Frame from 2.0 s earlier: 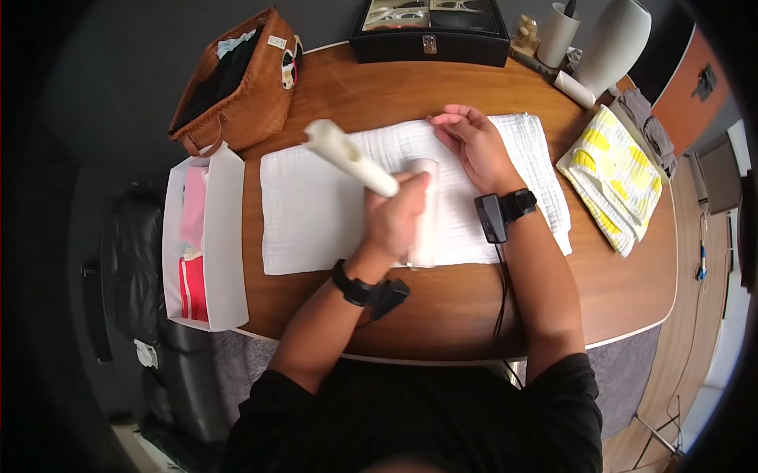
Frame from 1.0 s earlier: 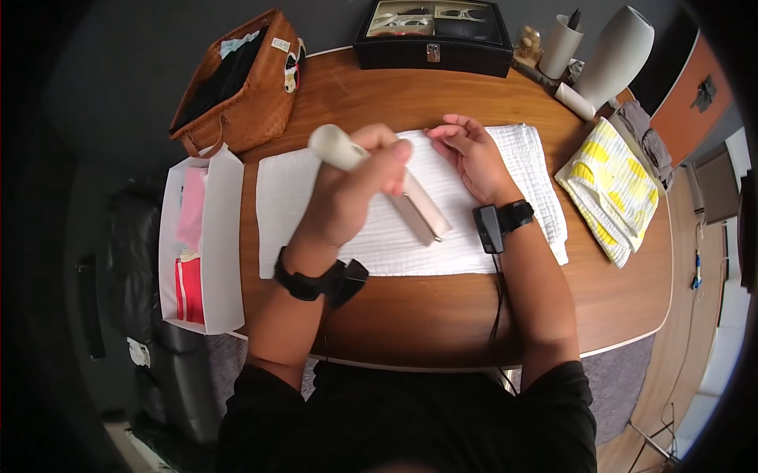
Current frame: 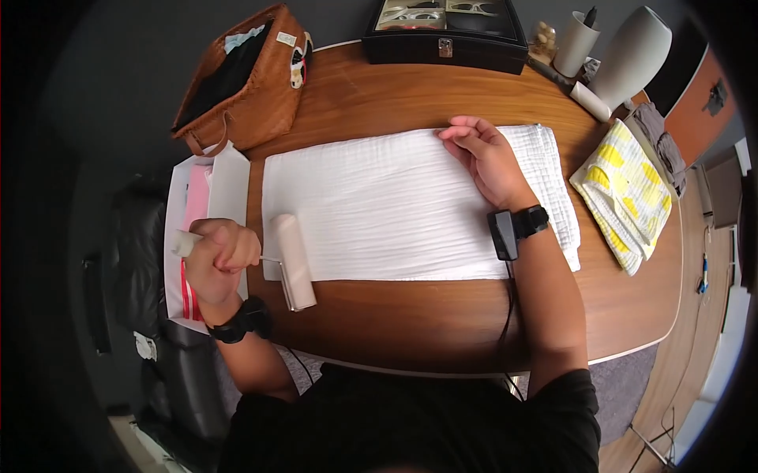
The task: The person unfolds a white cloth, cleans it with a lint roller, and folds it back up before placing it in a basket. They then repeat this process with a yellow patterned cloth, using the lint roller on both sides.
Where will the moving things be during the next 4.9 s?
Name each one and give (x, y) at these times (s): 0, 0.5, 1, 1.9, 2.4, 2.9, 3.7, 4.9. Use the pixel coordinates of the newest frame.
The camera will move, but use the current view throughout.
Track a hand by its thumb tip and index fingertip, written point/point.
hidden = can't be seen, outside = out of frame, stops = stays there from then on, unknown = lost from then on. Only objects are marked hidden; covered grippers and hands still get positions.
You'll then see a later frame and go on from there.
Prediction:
white lint roller: (289, 260) (252, 264) (396, 243) (352, 251) (298, 268) (351, 253) (304, 261) (342, 211)
left hand: (220, 228)/(218, 263) (215, 274)/(219, 296) (308, 221)/(296, 256) (252, 242)/(247, 270) (211, 247)/(212, 277) (256, 227)/(257, 261) (210, 235)/(214, 264) (248, 169)/(246, 203)

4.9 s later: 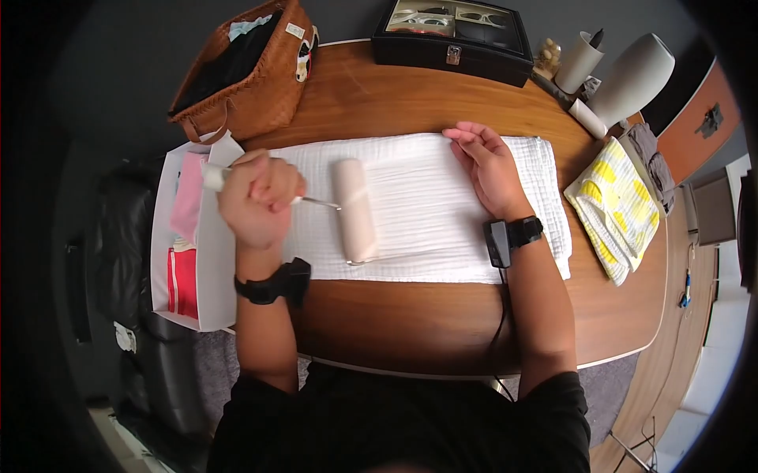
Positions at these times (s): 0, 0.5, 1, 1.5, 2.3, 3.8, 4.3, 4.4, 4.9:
white lint roller: (351, 209) (298, 171) (417, 213) (296, 238) (432, 192) (357, 210) (403, 237) (419, 237) (432, 236)
left hand: (257, 159)/(251, 194) (323, 173)/(312, 195) (339, 157)/(329, 194) (235, 184)/(231, 217) (354, 133)/(345, 172) (381, 214)/(361, 233) (365, 175)/(351, 208) (377, 173)/(362, 207) (403, 174)/(382, 215)

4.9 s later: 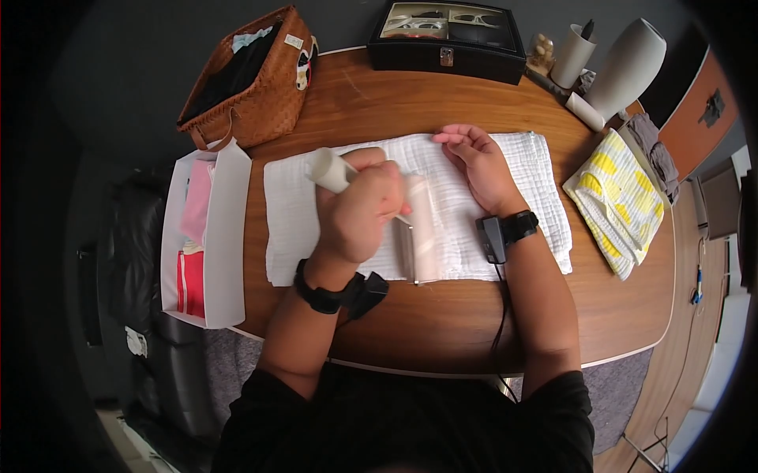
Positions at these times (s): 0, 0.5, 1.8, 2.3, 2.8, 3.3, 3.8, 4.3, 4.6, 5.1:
white lint roller: (417, 226) (328, 198) (303, 201) (293, 207) (287, 197) (326, 210) (394, 233) (290, 204) (296, 204) (328, 209)
left hand: (387, 168)/(369, 207) (339, 196)/(329, 215) (260, 133)/(255, 164) (266, 137)/(254, 170) (305, 154)/(297, 175) (316, 144)/(299, 177) (425, 131)/(420, 154) (380, 171)/(366, 179) (383, 174)/(372, 175) (445, 186)/(436, 175)
right hand: (453, 144)/(444, 131) (453, 143)/(443, 130) (452, 140)/(444, 128) (451, 141)/(444, 128) (451, 142)/(443, 128) (450, 143)/(442, 129) (451, 143)/(443, 129) (449, 142)/(442, 129) (449, 144)/(442, 129) (437, 182)/(420, 148)

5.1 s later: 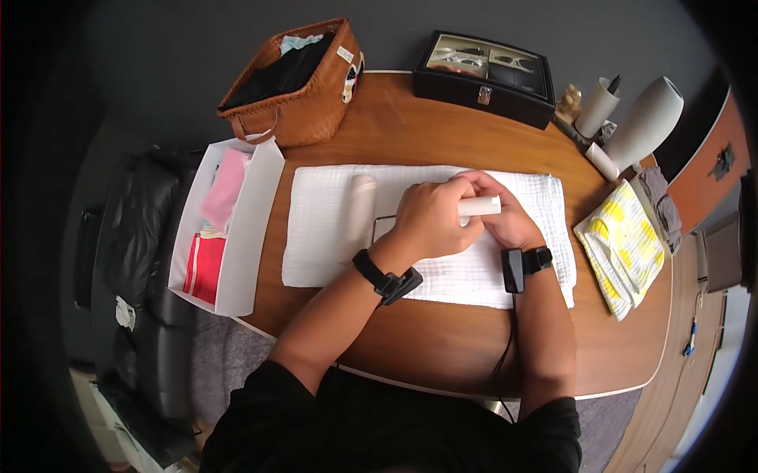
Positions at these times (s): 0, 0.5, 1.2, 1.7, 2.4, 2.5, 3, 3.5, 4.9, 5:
white lint roller: (365, 219) (367, 218) (414, 210) (449, 206) (518, 205) (516, 203) (408, 192) (517, 205) (427, 240) (468, 239)
left hand: (474, 215)/(468, 203) (343, 119)/(350, 127) (324, 136)/(333, 151) (328, 142)/(333, 142) (337, 154)/(341, 144) (337, 153)/(342, 143) (332, 155)/(335, 152) (337, 157)/(338, 155) stops
right hand: (466, 211)/(455, 178) (475, 176)/(461, 189) (489, 168)/(485, 178) (519, 165)/(513, 170) (578, 156)/(575, 163) (580, 157)/(575, 165) (477, 163)/(471, 174) (582, 157)/(577, 167) (462, 204)/(465, 215) (501, 194)/(504, 206)

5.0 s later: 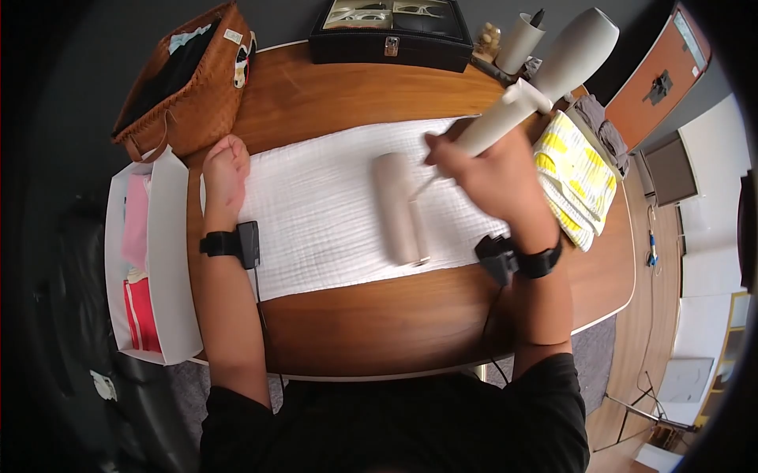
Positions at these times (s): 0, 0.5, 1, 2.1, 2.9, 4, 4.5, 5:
white lint roller: (403, 206) (492, 175) (441, 183) (467, 148) (464, 193) (352, 253) (380, 231) (464, 136)
right hand: (431, 144)/(438, 158) (494, 117)/(511, 130) (476, 120)/(483, 131) (514, 91)/(514, 105) (569, 98)/(545, 107) (391, 175)/(390, 162) (436, 118)/(434, 113) (428, 128)/(426, 111)

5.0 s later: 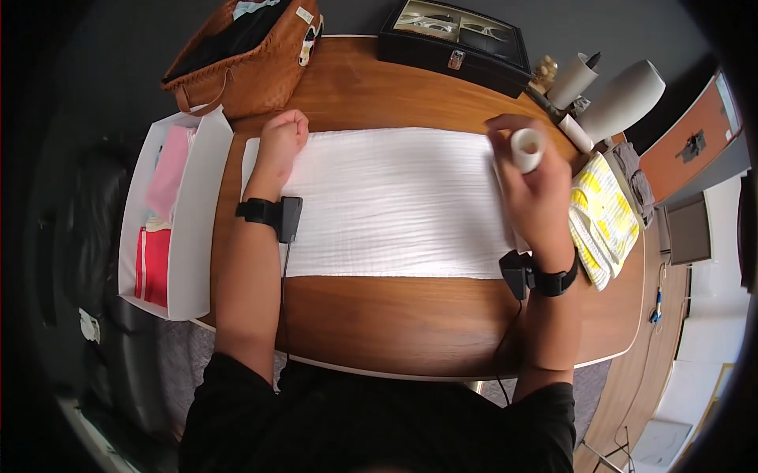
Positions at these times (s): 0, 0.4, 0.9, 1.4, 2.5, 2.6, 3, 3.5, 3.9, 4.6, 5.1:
white lint roller: (525, 157) (522, 199) (496, 207) (467, 226) (444, 217) (407, 244) (438, 155) (436, 145) (400, 222) (320, 258) (343, 253)
right hand: (494, 143)/(496, 128) (427, 202)/(420, 183) (387, 247)/(375, 229) (354, 294)/(351, 284) (373, 343)/(390, 334) (356, 395)/(380, 381) (389, 278)/(413, 271) (382, 271)/(400, 268) (361, 370)/(402, 357) (367, 383)/(414, 363) (440, 324)/(476, 297)

